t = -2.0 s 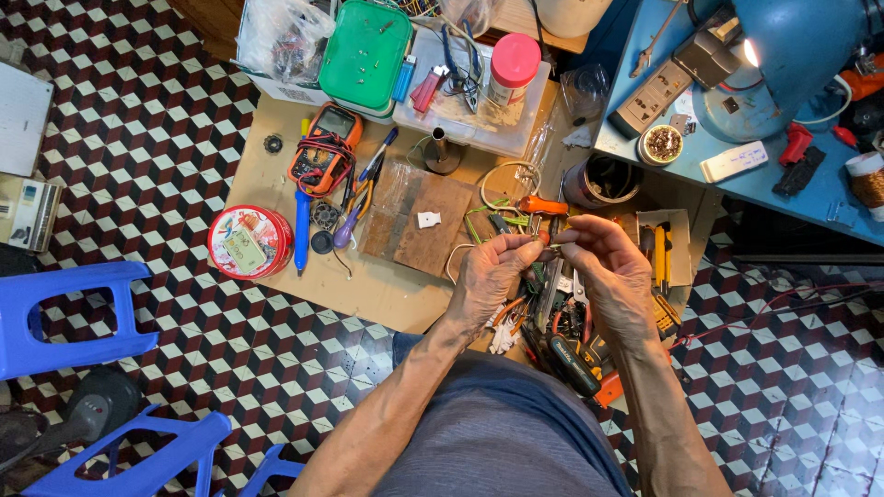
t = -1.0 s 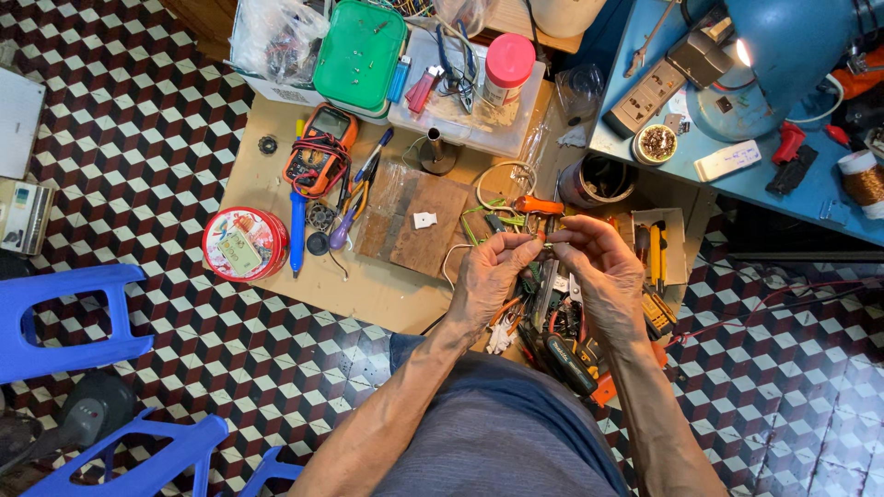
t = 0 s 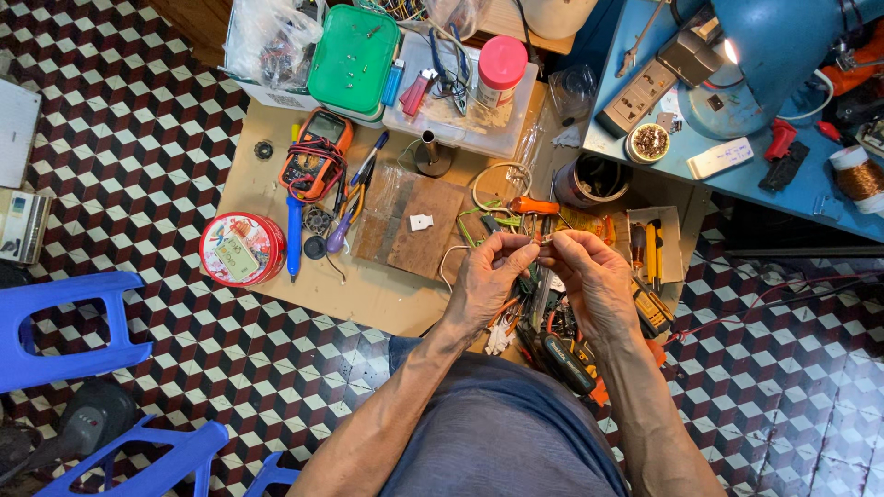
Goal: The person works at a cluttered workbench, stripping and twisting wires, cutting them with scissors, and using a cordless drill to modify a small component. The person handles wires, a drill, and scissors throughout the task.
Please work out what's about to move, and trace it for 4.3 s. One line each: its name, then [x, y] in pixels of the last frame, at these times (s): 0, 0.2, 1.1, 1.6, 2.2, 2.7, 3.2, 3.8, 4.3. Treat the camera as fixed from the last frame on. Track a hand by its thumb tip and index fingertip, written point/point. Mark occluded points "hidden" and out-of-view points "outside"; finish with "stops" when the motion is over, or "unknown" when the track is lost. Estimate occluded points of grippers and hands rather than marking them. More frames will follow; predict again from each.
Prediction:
yellow and black cordless drill: [649, 309] [649, 309] [649, 309] [649, 309] [649, 309] [635, 304] [684, 323] [662, 331] [660, 320]
black cable with metal pin ends: [543, 243] [543, 243] [544, 242] [543, 243] [539, 237] [492, 301] [467, 240] [487, 269] [486, 270]
left hand: [532, 249]/[533, 244] [532, 251]/[533, 245] [535, 252]/[536, 245] [535, 253]/[519, 234] [528, 242]/[529, 231] [500, 236]/[505, 239] [438, 107]/[450, 106] [470, 189]/[476, 189] [473, 194]/[481, 194]
right hand: [568, 241]/[559, 235] [568, 240]/[560, 235] [564, 239]/[558, 237] [563, 237]/[557, 238] [560, 257]/[554, 250] [616, 319]/[615, 316] [643, 345]/[659, 312] [621, 351]/[616, 326] [614, 340]/[608, 324]

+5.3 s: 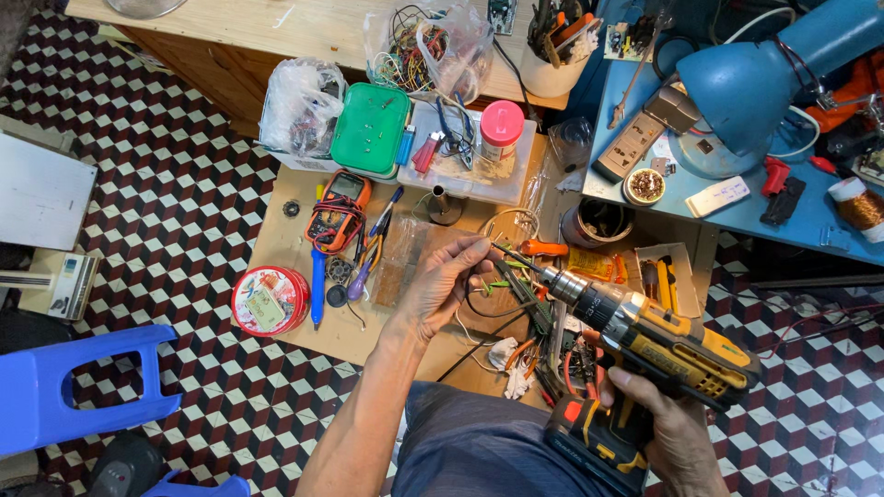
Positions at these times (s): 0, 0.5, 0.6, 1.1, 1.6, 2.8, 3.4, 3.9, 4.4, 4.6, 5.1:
yellow and black cordless drill: [652, 349] [649, 345] [651, 345] [647, 348] [643, 352] [620, 369] [609, 373] [596, 380] [644, 373] [645, 373] [626, 364]
black cable with metal pin ends: [483, 313] [482, 311] [481, 312] [480, 313] [481, 312] [482, 321] [490, 326] [490, 330] [479, 323] [501, 306] [511, 298]
left hand: [478, 246]/[486, 243] [477, 247]/[485, 244] [477, 247]/[485, 244] [476, 249]/[486, 250] [470, 241]/[490, 241] [477, 247]/[495, 254] [477, 249]/[494, 250] [477, 254]/[495, 257] [445, 255]/[444, 246] [455, 260]/[472, 252] [471, 260]/[485, 251]
right hand: [618, 374]/[615, 349] [617, 367]/[606, 349] [617, 369]/[607, 353] [609, 370]/[599, 350] [603, 373]/[595, 342] [604, 389]/[613, 330] [600, 414]/[614, 379] [598, 404]/[609, 376] [612, 398]/[619, 375] [616, 404]/[626, 378] [594, 390]/[602, 371]

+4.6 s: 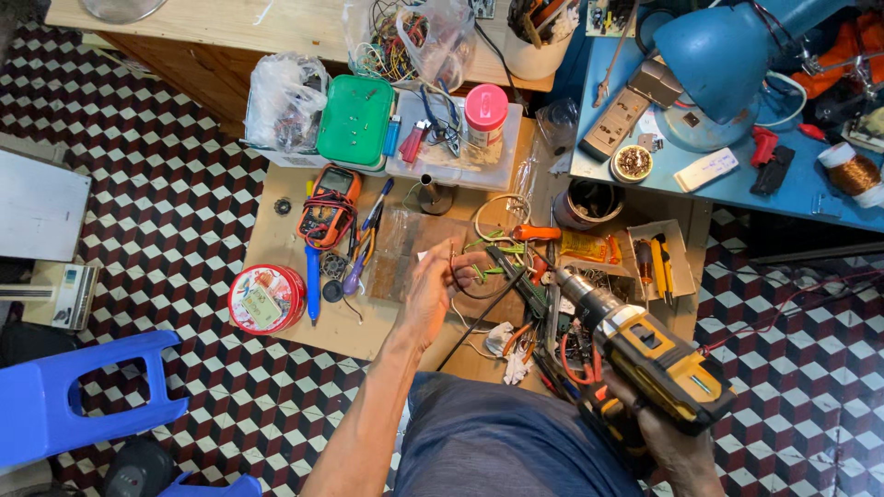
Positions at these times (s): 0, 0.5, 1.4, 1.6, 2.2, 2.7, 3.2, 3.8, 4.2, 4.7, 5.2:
yellow and black cordless drill: [641, 352] [621, 345] [635, 344] [629, 337] [607, 333] [598, 331] [592, 329] [569, 342] [583, 331] [556, 351] [572, 340]
black cable with metal pin ends: [495, 294] [504, 285] [522, 281] [516, 271] [492, 285] [481, 285] stops
left hand: [446, 250]/[462, 241] [462, 249]/[476, 240] [470, 236]/[464, 218] [464, 233]/[466, 220] [449, 227]/[468, 220] [432, 225]/[445, 224] [439, 226]/[455, 224] [441, 227]/[457, 226] stops
right hand: [613, 385]/[623, 359] [590, 372]/[598, 353] [601, 369]/[605, 347] [592, 366]/[596, 340] [575, 364]/[582, 342] [572, 369]/[575, 349] [579, 365]/[590, 355] [578, 381]/[588, 329] [582, 377]/[592, 339] [538, 370]/[556, 304] [547, 363]/[563, 319]

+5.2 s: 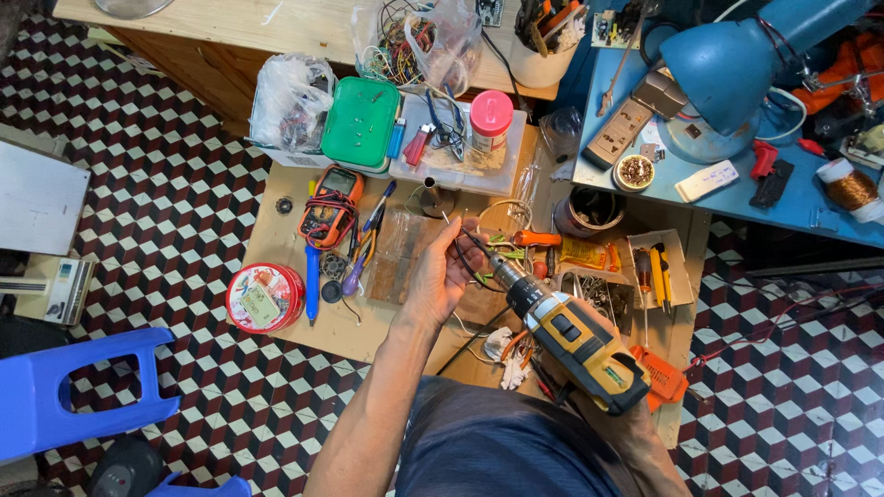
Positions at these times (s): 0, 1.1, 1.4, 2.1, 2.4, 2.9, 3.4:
yellow and black cordless drill: [577, 341] [589, 349] [581, 353] [635, 323] [627, 310] [637, 301] [637, 301]
black cable with metal pin ends: [483, 286] [488, 344] [484, 347] [515, 287] [500, 284] [469, 275] [461, 265]
left hand: [452, 221]/[471, 223] [467, 230]/[479, 232] [460, 231]/[473, 234] [425, 238]/[434, 234] [446, 239]/[452, 223] [461, 243]/[464, 224] [428, 232]/[439, 228]
right hand: [551, 364]/[568, 320] [558, 368]/[575, 311] [549, 376]/[570, 311] [619, 329]/[612, 326] [618, 336]/[625, 344] [470, 298]/[460, 285] [458, 288]/[452, 281]

